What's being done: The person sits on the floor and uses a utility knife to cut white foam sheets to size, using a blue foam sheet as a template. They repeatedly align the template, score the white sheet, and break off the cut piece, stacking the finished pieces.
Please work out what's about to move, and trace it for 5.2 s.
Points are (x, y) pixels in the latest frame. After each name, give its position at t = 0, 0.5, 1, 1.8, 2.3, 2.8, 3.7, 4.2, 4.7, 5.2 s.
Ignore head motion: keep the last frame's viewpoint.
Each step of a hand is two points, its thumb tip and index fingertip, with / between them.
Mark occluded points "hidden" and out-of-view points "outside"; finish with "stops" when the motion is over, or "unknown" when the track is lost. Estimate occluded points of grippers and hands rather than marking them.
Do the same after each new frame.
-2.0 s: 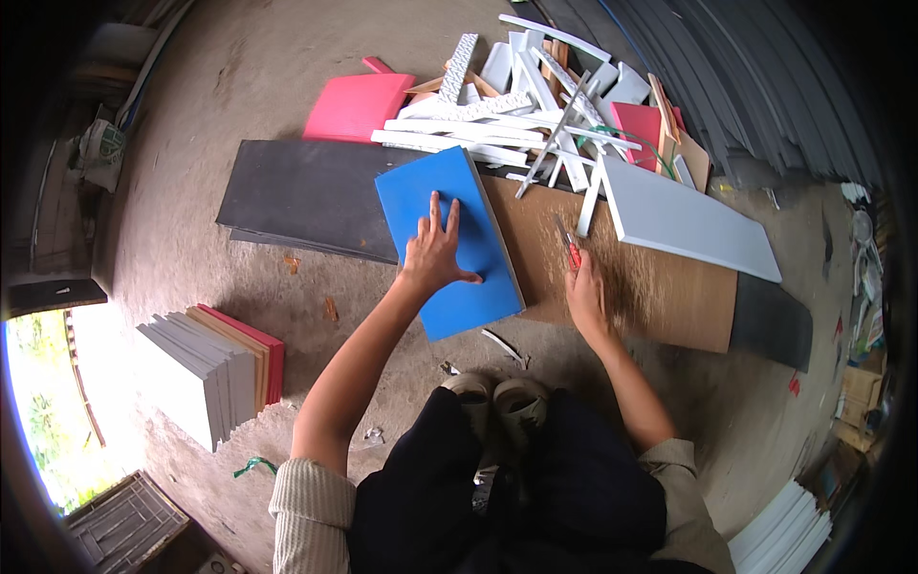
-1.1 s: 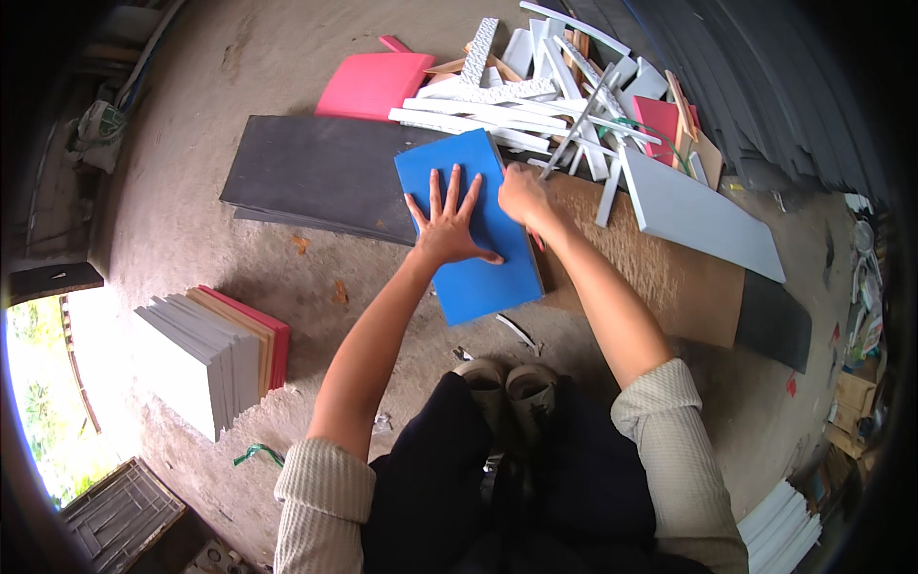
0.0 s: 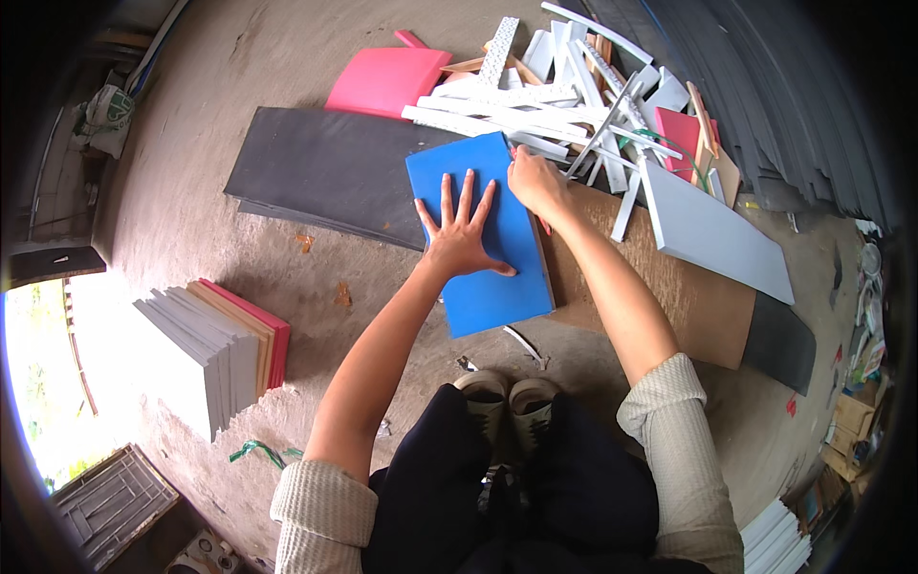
blue foam template sheet: (480, 234) (480, 233) (481, 233) hidden hidden (483, 234) (417, 260) stops
red utility knife: (522, 175) (554, 296) (568, 274) (532, 194) (564, 358) (555, 220) (657, 230) (684, 225) (673, 222) (662, 222)
short white foam sheet: hidden hidden hidden hidden hidden (550, 261) (564, 220) (578, 214) (575, 219) (570, 223)
right hand: (513, 161)/(524, 159) (556, 300)/(563, 297) (564, 281)/(572, 278) (512, 161)/(522, 160) (565, 361)/(573, 358) (536, 229)/(548, 221) (632, 233)/(650, 223) (683, 217)/(695, 202) (671, 230)/(679, 217) (662, 230)/(674, 215)

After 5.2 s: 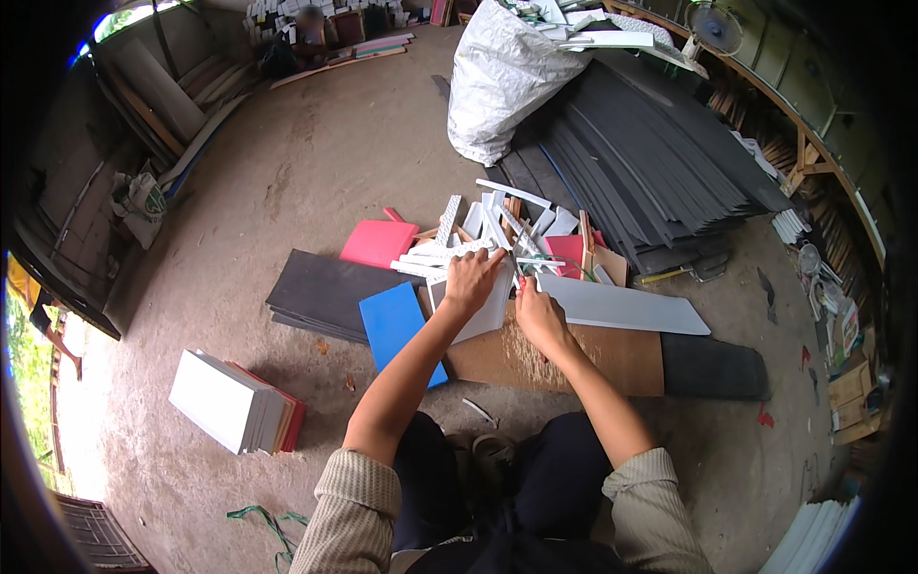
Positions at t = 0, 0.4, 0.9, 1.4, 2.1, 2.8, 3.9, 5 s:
red utility knife: (522, 290) (520, 285) (519, 285) (524, 299) (525, 297) (520, 294) (519, 298) (527, 314)
right hand: (520, 292)/(530, 286) (516, 290)/(525, 284) (518, 287)/(526, 287) (522, 303)/(530, 302) (522, 293)/(530, 293) (517, 296)/(525, 291) (516, 294)/(524, 288) (521, 304)/(525, 307)

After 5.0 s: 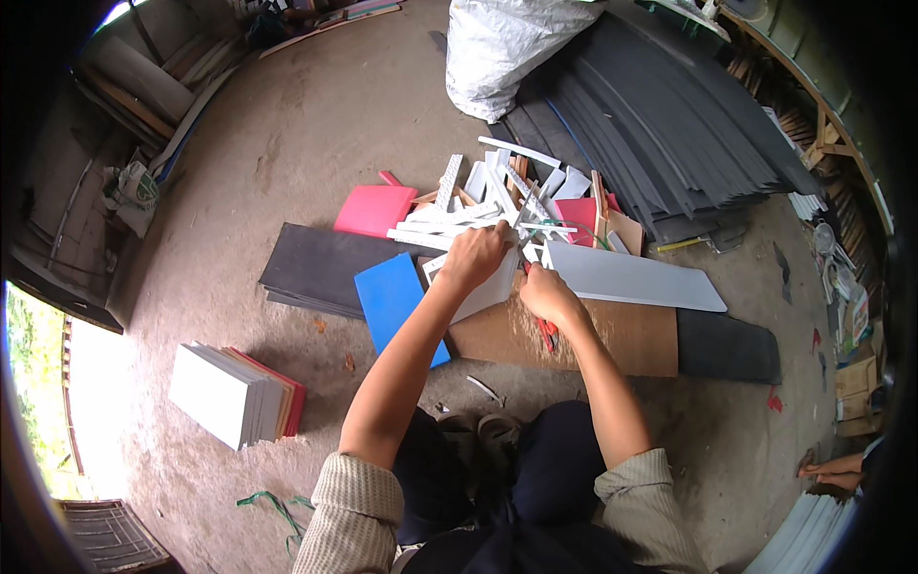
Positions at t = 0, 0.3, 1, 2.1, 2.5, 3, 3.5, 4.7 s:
red utility knife: (535, 293) (531, 298) (530, 308) (515, 342) (570, 267) (526, 263) (496, 268) hidden
short white foam sheet: (480, 283) (480, 284) (474, 278) (470, 272) (468, 248) (439, 216) (413, 272) (197, 397)
left hand: (510, 246)/(498, 226) (510, 252)/(499, 234) (524, 249)/(511, 236) (516, 245)/(501, 236) (446, 204)/(428, 200) (352, 238)/(355, 234) (372, 305)/(360, 286) (226, 428)/(212, 427)
right hand: (528, 282)/(532, 284) (519, 282)/(523, 284) (525, 290)/(530, 285) (510, 348)/(518, 345) (560, 262)/(560, 264) (507, 236)/(523, 226) (490, 275)/(497, 264) (241, 385)/(239, 372)

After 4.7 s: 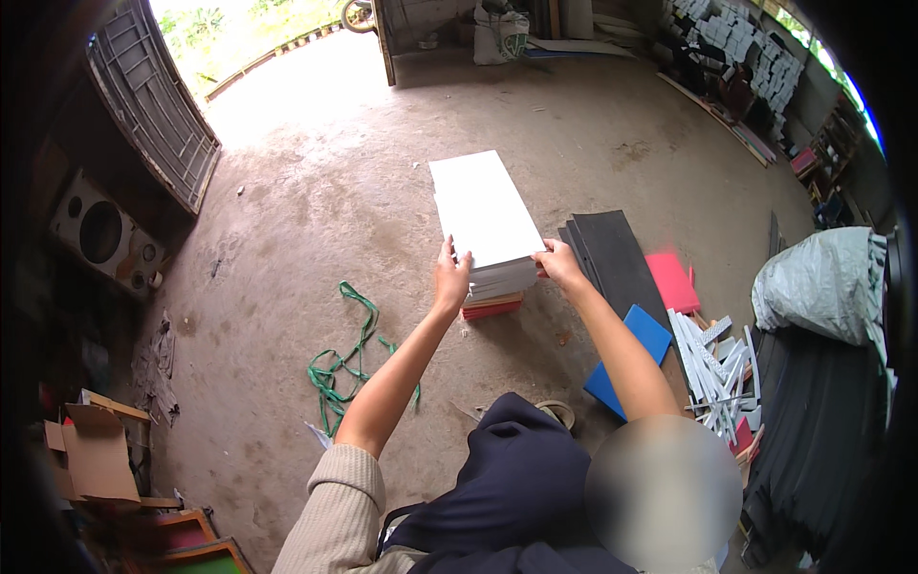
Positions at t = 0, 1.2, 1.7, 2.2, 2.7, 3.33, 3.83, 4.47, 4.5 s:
blue foam template sheet: (628, 360) (637, 362) (637, 360) (637, 360) (637, 360) (637, 360) (636, 329) (667, 432) (669, 431)
red utility knife: hidden (666, 435) (684, 438) (697, 553) (715, 564) (685, 451) (679, 442) (701, 501) (702, 498)
long white foam sheet: (715, 509) (715, 509) (715, 509) (722, 498) (685, 507) (725, 458) stops
left hand: (471, 253)/(453, 235) (621, 394)/(634, 376) (666, 359)/(670, 355) (706, 456)/(706, 438) (626, 428)/(632, 422) (620, 397)/(625, 374) (594, 339)/(571, 325) (657, 385)/(662, 366) (656, 384)/(665, 365)
right hand: (533, 255)/(535, 246) (660, 460)/(670, 455) (672, 458)/(686, 452) (678, 555)/(682, 555) (699, 563)/(703, 561) (670, 460)/(681, 459) (664, 457)/(680, 453) (684, 507)/(697, 507) (683, 503)/(695, 501)

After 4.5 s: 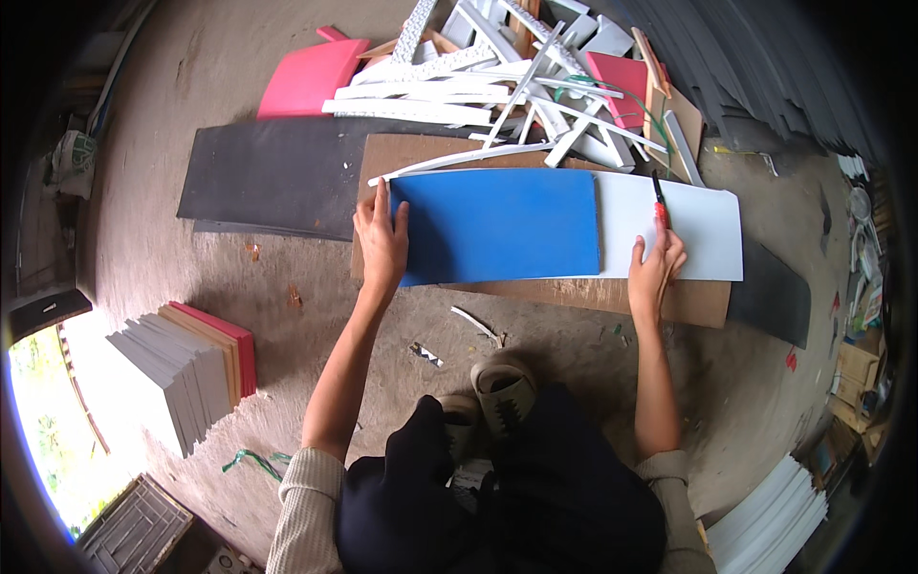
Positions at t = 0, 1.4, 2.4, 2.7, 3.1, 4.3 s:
red utility knife: (661, 217) (668, 235) (668, 235) (668, 235) (666, 219) (606, 193)
left hand: (404, 204)/(380, 175) (412, 231)/(409, 210) (420, 274)/(417, 233) (419, 275)/(416, 233) (427, 273)/(438, 222) (577, 281)/(587, 206)
right hand: (642, 241)/(657, 223) (599, 242)/(610, 222) (592, 230)/(600, 220) (589, 229)/(597, 220) (642, 224)/(659, 211) (598, 202)/(601, 199)

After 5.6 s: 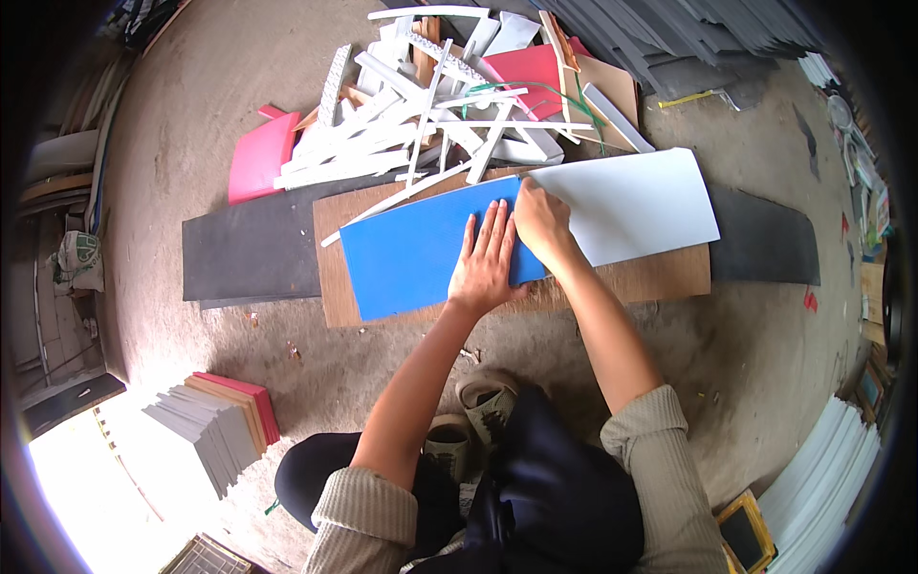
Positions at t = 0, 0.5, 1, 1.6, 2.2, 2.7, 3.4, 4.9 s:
blue foam template sheet: (440, 247) (436, 251) (443, 250) (286, 255) (263, 254) stops
red utility knife: (524, 187) (555, 275) (578, 360) (574, 250) (577, 251) (583, 241) (569, 243) (604, 252)
long white foam sheet: (577, 214) (577, 214) (577, 214) (577, 214) (537, 231) (563, 242) (571, 245) (490, 301)
left hand: (527, 287)/(513, 216) (526, 280)/(509, 210) (542, 279)/(527, 210) (355, 269)/(352, 232) (514, 222)/(497, 175) (545, 218)/(542, 199) (551, 233)/(549, 213) (438, 174)/(420, 134)
right hand: (522, 201)/(531, 196) (543, 269)/(546, 267) (566, 308)/(571, 306) (567, 228)/(575, 223) (568, 236)/(574, 240) (582, 245)/(591, 243) (570, 258)/(577, 256) (593, 216)/(594, 220)

